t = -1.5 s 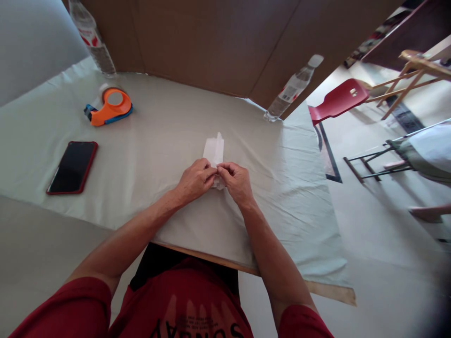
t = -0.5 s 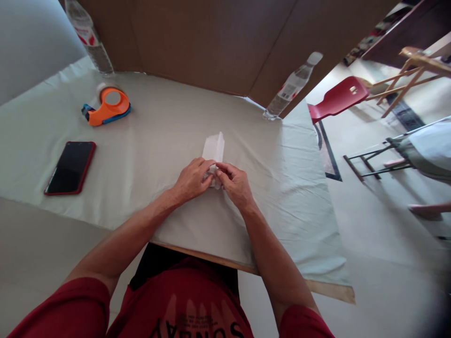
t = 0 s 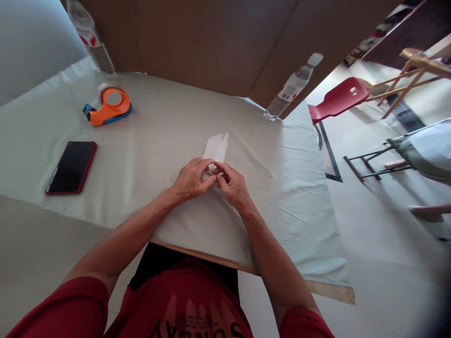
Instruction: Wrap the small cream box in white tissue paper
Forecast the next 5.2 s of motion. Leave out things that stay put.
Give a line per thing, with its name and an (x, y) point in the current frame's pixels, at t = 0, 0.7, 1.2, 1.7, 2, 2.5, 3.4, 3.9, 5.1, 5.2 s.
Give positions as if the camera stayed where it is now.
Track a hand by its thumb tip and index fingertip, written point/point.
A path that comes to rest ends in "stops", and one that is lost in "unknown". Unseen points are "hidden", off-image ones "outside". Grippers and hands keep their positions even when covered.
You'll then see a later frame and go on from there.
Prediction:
right hand: (217, 176)/(210, 163) (215, 177)/(211, 162) (217, 172)/(215, 163) (218, 171)/(216, 167) (218, 171)/(219, 170) (217, 173)/(215, 172) (215, 174)/(215, 173) (221, 170)/(220, 173) (215, 178)/(211, 179) (218, 177)/(210, 178)

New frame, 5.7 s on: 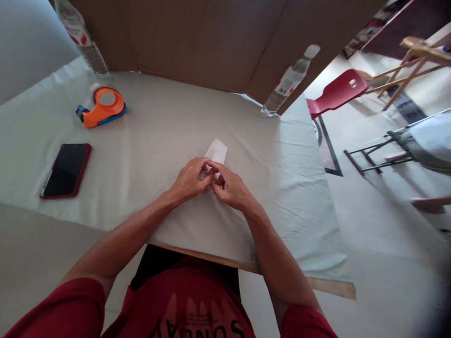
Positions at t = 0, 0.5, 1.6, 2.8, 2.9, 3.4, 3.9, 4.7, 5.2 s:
white tissue paper: (216, 155) (215, 156) (213, 161) (206, 181) (205, 181) (207, 173) (202, 175) (203, 177) (204, 180)
left hand: (210, 174)/(214, 166) (209, 176)/(213, 165) (209, 176)/(213, 172) (203, 178)/(203, 171) (203, 183)/(205, 171) (201, 175)/(203, 169) (204, 167)/(199, 172) (204, 172)/(205, 165) (204, 174)/(208, 166)
right hand: (214, 185)/(203, 163) (215, 171)/(209, 171) (214, 152)/(219, 157) (207, 188)/(199, 173) (211, 185)/(199, 175) (211, 175)/(200, 169) (200, 182)/(203, 160) (204, 174)/(205, 162) (207, 164)/(205, 169)

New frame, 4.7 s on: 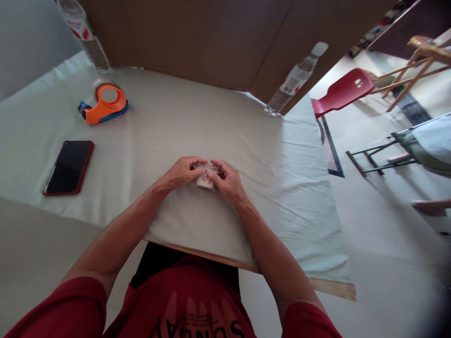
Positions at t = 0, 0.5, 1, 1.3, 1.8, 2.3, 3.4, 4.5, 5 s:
left hand: (206, 171)/(208, 164) (206, 173)/(211, 165) (208, 173)/(211, 169) (207, 170)/(208, 168) (203, 174)/(206, 173) (204, 174)/(204, 173) stops
right hand: (206, 173)/(207, 161) (209, 164)/(208, 168) (210, 168)/(208, 175) (205, 184)/(205, 171) (205, 181)/(207, 174) (205, 180)/(204, 177) (205, 180)/(200, 176) (207, 179)/(205, 175) (208, 180)/(210, 168)

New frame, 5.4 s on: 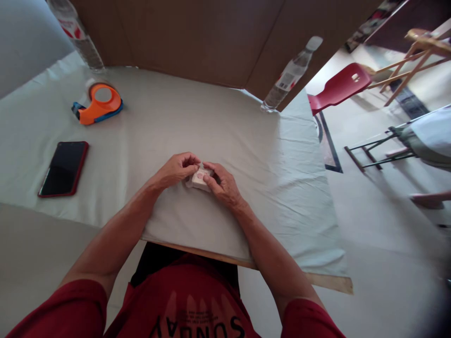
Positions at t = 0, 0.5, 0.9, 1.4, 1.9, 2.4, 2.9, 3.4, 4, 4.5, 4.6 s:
right hand: (204, 176)/(200, 164) (203, 177)/(201, 167) (204, 176)/(204, 168) (198, 186)/(201, 161) (198, 184)/(201, 163) (198, 184)/(198, 168) (198, 188)/(198, 168) (198, 187)/(199, 167) (197, 187)/(200, 167) (204, 177)/(206, 161) (205, 176)/(204, 167)

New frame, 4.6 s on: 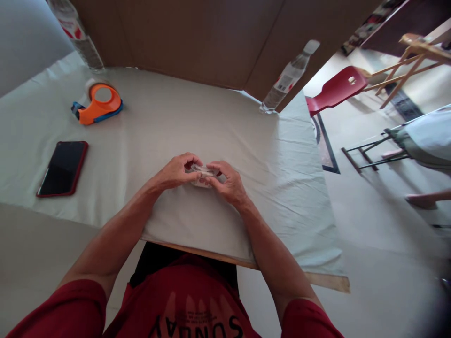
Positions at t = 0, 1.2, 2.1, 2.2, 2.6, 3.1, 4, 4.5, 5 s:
white tissue paper: (204, 175) (210, 166) (208, 163) (208, 163) (207, 164) (213, 164) (202, 165) (202, 166) (202, 180)
left hand: (200, 174)/(202, 168) (205, 174)/(205, 155) (192, 160)/(192, 154) (197, 160)/(194, 154) (186, 161)/(190, 159) (204, 174)/(203, 173) (184, 155)/(183, 153) (192, 161)/(195, 163) (188, 176)/(201, 155)
right hand: (205, 176)/(204, 167) (221, 130)/(223, 141) (223, 159)/(219, 162) (221, 159)/(219, 161) (225, 159)/(221, 158) (235, 156)/(235, 152) (219, 164)/(216, 163) (218, 177)/(214, 189) (216, 177)/(215, 175)

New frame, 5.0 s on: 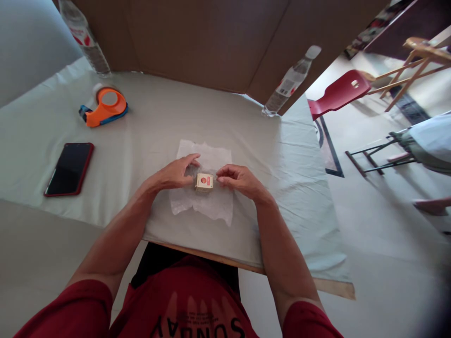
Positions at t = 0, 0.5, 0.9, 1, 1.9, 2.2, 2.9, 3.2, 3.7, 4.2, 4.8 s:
small cream box: (204, 182) (222, 171) (246, 162) (249, 162) (262, 171) stops
left hand: (190, 178)/(202, 157) (195, 186)/(207, 164) (197, 184)/(205, 170) (197, 184)/(205, 170) (197, 183)/(204, 171) (197, 182)/(204, 170) (197, 182)/(205, 167) (194, 175)/(200, 164) (196, 177)/(199, 167) (196, 177)/(199, 166) (194, 190)/(199, 166)
right hand: (218, 179)/(216, 177) (220, 178)/(220, 165) (243, 166)/(248, 159) (245, 165)/(251, 159) (261, 164)/(264, 160) (237, 166)/(236, 160) (209, 180)/(207, 169) (213, 177)/(211, 168) (205, 180)/(208, 166) (212, 174)/(214, 163) (209, 189)/(212, 167)

